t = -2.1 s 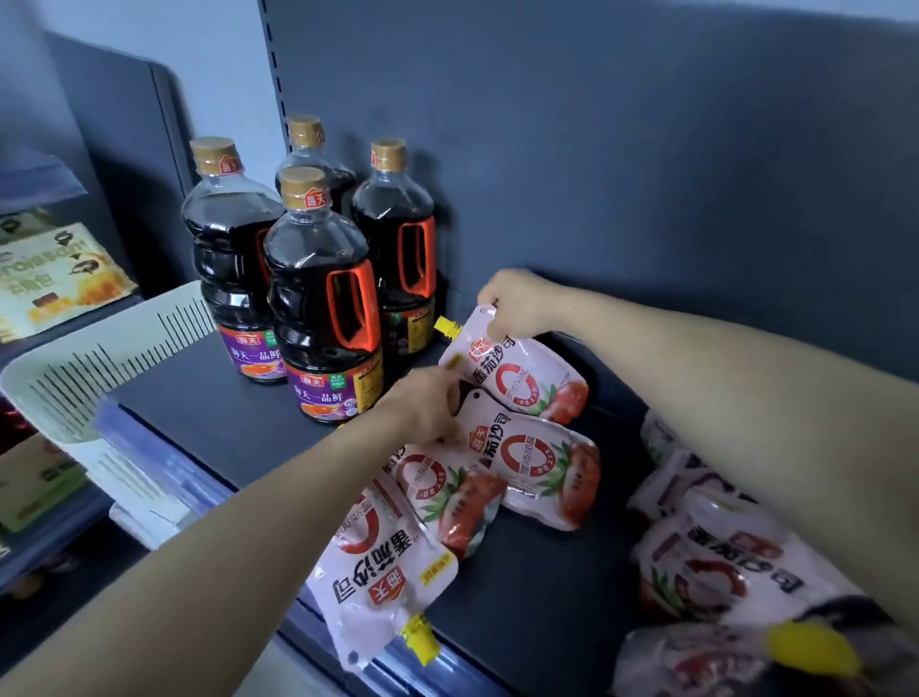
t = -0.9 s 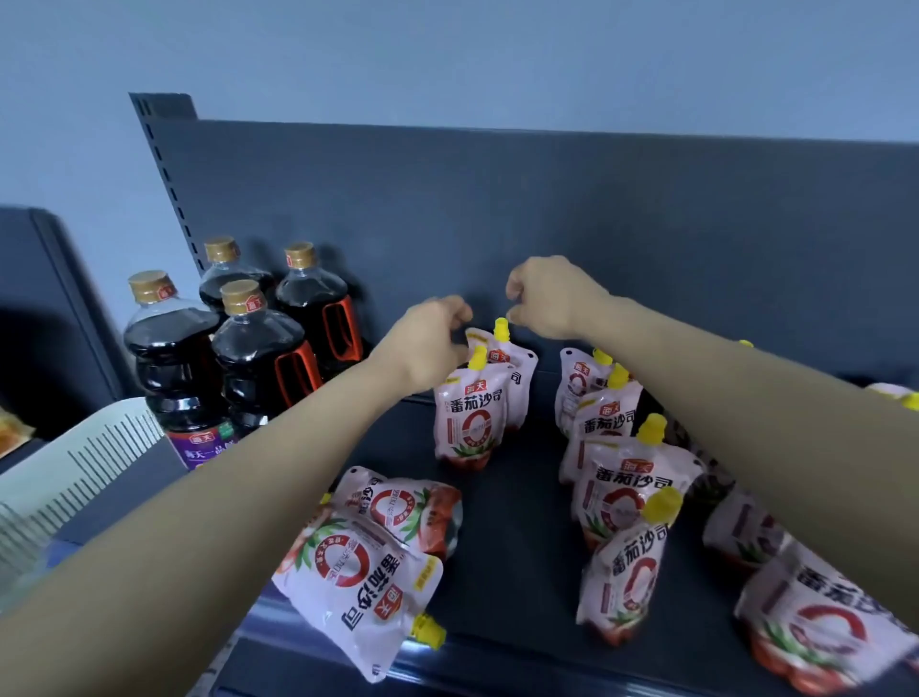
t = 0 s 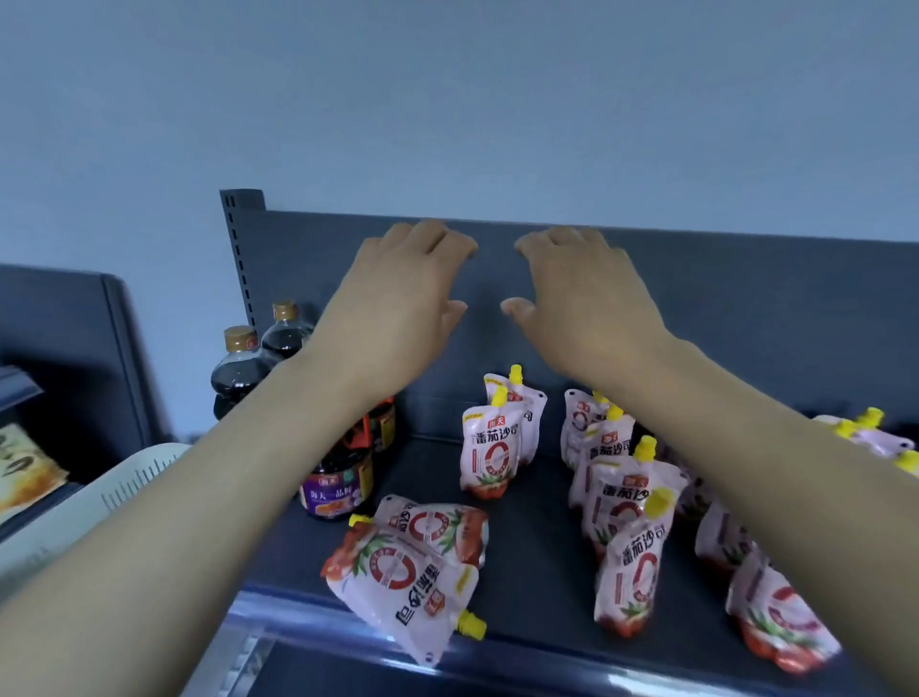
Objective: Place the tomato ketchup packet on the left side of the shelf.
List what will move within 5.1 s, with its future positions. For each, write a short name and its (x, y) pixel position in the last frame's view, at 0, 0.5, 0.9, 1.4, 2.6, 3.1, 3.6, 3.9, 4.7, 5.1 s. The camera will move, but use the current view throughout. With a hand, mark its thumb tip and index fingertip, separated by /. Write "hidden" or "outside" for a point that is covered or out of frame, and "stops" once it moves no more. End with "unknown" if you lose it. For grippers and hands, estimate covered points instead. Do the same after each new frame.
pink ketchup pouch: (435, 529) (435, 529) (435, 529) (434, 530) (514, 485) (507, 482) (512, 491) (512, 491) (512, 491) hidden
pink ketchup pouch: (402, 583) (402, 583) (415, 592) (357, 590) (461, 540) (471, 546) (469, 546) (469, 546) hidden hidden
left hand: (461, 296)/(470, 238) (431, 536)/(441, 492) (412, 601)/(448, 551) (356, 598)/(391, 543) (469, 522)/(447, 521) (449, 507)/(449, 518) (494, 465)/(504, 442) (635, 408)/(646, 374) outside outside
right hand: (503, 292)/(518, 240) (499, 455)/(506, 447) (470, 510)/(487, 513) (406, 527)/(413, 488) (547, 452)/(546, 460) (552, 457)/(542, 458) (560, 419)/(563, 418) (674, 390)/(686, 364) outside outside

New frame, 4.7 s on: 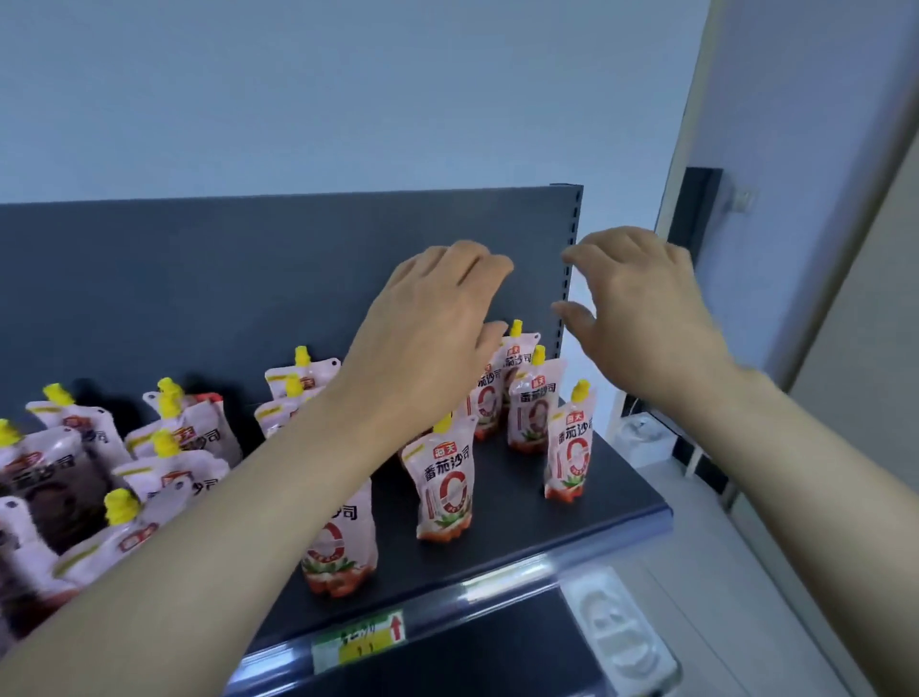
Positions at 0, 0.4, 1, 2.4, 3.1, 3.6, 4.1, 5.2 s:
pink ketchup pouch: (485, 400) (485, 400) (485, 400) (485, 400) (485, 400) (490, 366) (513, 373) (527, 380)
pink ketchup pouch: (534, 402) (534, 402) (539, 382) (552, 398) (582, 397) (558, 405) (547, 412) (541, 410)
pink ketchup pouch: (570, 448) (570, 448) (580, 438) (598, 466) stops
left hand: (498, 317)/(503, 258) (553, 324)/(558, 284) (568, 425)/(554, 428) (600, 433)/(590, 438) (578, 380)/(583, 379) (552, 394)/(552, 396) (538, 400)/(534, 401) (540, 400)/(542, 400)
right hand: (562, 298)/(569, 251) (576, 310)/(582, 279) (558, 369)/(549, 364) (568, 394)/(565, 398) (605, 376)/(570, 384) (518, 354)/(492, 339) (526, 359)/(519, 361) (543, 332)/(535, 335)

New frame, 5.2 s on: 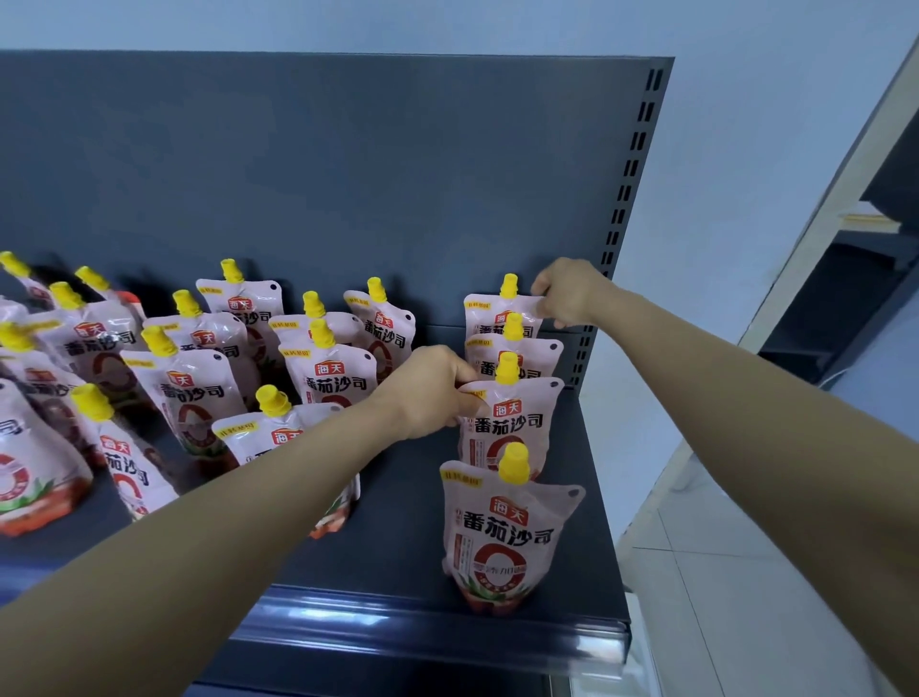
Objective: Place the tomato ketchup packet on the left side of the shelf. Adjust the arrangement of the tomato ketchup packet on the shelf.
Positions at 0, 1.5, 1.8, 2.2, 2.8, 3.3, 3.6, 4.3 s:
pink ketchup pouch: (332, 374) (332, 374) (332, 374) (332, 374) (338, 399) (348, 416) (339, 420) (328, 418)
pink ketchup pouch: (292, 460) (292, 460) (292, 460) (293, 469) (321, 517) stops
pink ketchup pouch: (504, 315) (476, 328) stops
pink ketchup pouch: (508, 414) (516, 411) (507, 433) stops
left hand: (483, 404)/(489, 405) (503, 501)/(485, 497) (406, 423)/(416, 397) (262, 438)/(277, 418) (282, 466)/(318, 461) (303, 467)/(309, 475) (302, 467)/(310, 473) (277, 374)/(302, 354)
right hand: (549, 306)/(544, 306) (549, 403)/(571, 419) (505, 344)/(528, 348) (360, 357)/(369, 330) (372, 362)/(389, 380) (374, 388)/(392, 401) (356, 391)/(382, 404) (391, 318)/(380, 309)

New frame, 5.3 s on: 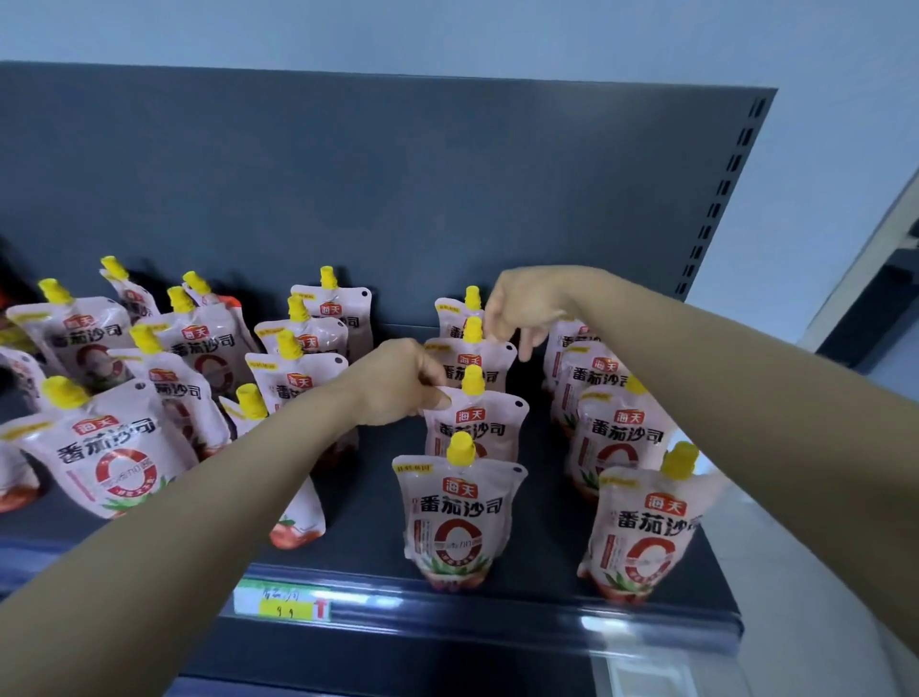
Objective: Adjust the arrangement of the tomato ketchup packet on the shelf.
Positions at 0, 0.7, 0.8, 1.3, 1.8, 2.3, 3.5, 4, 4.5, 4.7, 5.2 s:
pink ketchup pouch: (299, 382) (299, 382) (299, 382) (299, 382) (299, 382) (299, 382) (283, 392) (272, 398) (261, 405) (261, 405) (307, 400)
pink ketchup pouch: (280, 474) (280, 474) (280, 474) (280, 474) (280, 474) (280, 474) (269, 483) (274, 495) stops
pink ketchup pouch: (471, 359) (473, 359) (474, 360) (478, 362) (442, 372) stops
pink ketchup pouch: (475, 424) (472, 423) (472, 423) (472, 423) (472, 423) (472, 414) (404, 425) stops
left hand: (448, 402)/(441, 410) (451, 363)/(447, 365) (451, 364)/(442, 368) (450, 361)/(438, 366) (460, 353)/(447, 369) (444, 477)/(446, 470) (242, 434)/(234, 442) (250, 447)/(234, 464) (221, 411)/(238, 416) (228, 361)/(245, 345) (277, 387)/(257, 392)
right hand: (500, 336)/(494, 343) (520, 305)/(514, 306) (521, 302)/(517, 305) (525, 293)/(520, 301) (504, 339)/(499, 332) (499, 402)/(515, 413) (328, 362)/(329, 373) unknown

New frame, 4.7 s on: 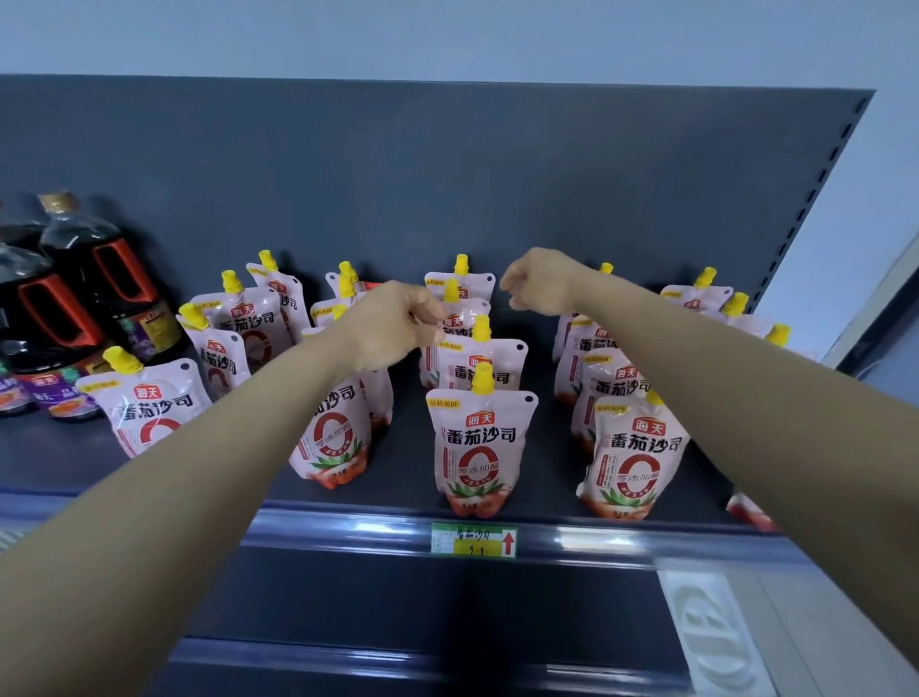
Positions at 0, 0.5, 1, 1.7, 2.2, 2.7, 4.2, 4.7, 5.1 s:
pink ketchup pouch: (327, 425) (327, 425) (327, 425) (327, 425) (327, 425) (327, 425) (347, 447) (344, 444) (336, 441)
pink ketchup pouch: (461, 287) (461, 287) (461, 287) (462, 289) (485, 291) (457, 299) stops
pink ketchup pouch: (457, 319) (459, 320) (482, 325) (486, 327) (493, 327) (464, 320) stops
left hand: (442, 331)/(446, 319) (453, 358)/(440, 362) (457, 361)/(450, 357) (462, 319)/(460, 316) (467, 314)/(463, 324) (470, 280)/(461, 295) (325, 416)/(340, 412) (320, 417)/(333, 408) (314, 412)/(329, 405)
right hand: (517, 299)/(507, 292) (471, 309)/(482, 308) (505, 313)/(512, 309) (502, 282)/(496, 287) (517, 278)/(510, 287) (512, 251)/(511, 253) (374, 329)/(368, 328) (380, 333)/(387, 332) (374, 336)/(379, 339)

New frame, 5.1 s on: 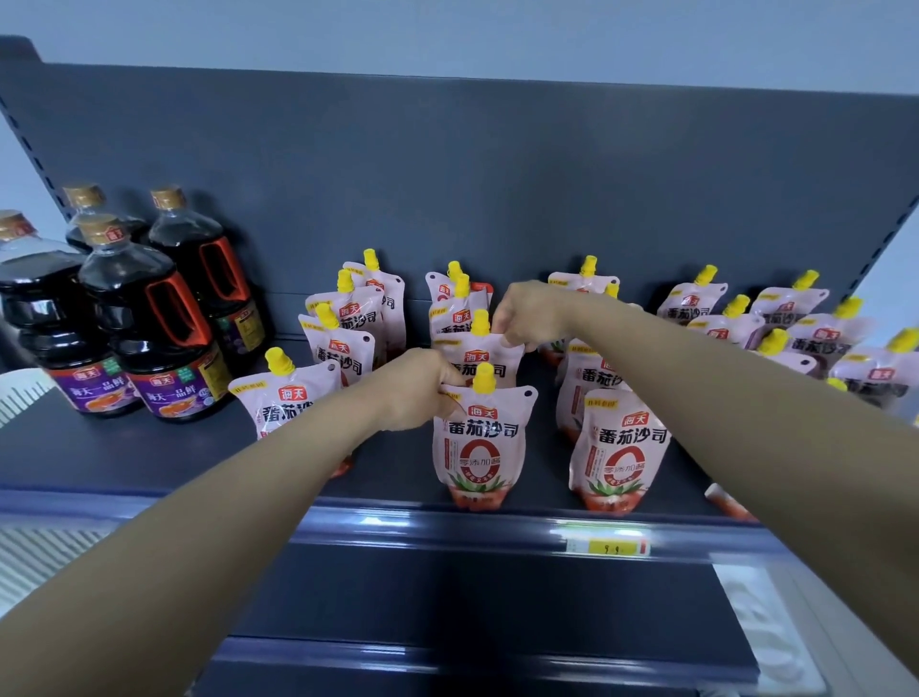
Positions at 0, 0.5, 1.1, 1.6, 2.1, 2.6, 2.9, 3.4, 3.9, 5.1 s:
pink ketchup pouch: (293, 408) (293, 408) (293, 408) (293, 408) (293, 408) (293, 408) (293, 408) (293, 408) (323, 432) (308, 431)
pink ketchup pouch: (457, 289) (457, 289) (457, 289) (457, 289) (481, 289) stops
pink ketchup pouch: (459, 316) (459, 316) (477, 316) (476, 315) (482, 319) (486, 320) (469, 324) stops
left hand: (464, 414)/(472, 407) (455, 337)/(450, 324) (458, 348)/(439, 353) (443, 304)/(443, 300) (460, 316)/(456, 321) (459, 313)/(462, 315) (425, 277)/(433, 265) (303, 351)/(295, 329) (311, 401)/(330, 391) (298, 392)/(311, 389)
right hand: (511, 338)/(506, 341) (494, 283)/(489, 275) (495, 303)/(512, 289) (492, 275)/(485, 280) (506, 278)/(507, 280) (509, 279)/(505, 279) (494, 248)/(496, 255) (354, 338)/(366, 324) (360, 339)/(372, 328) (358, 339)/(367, 342)

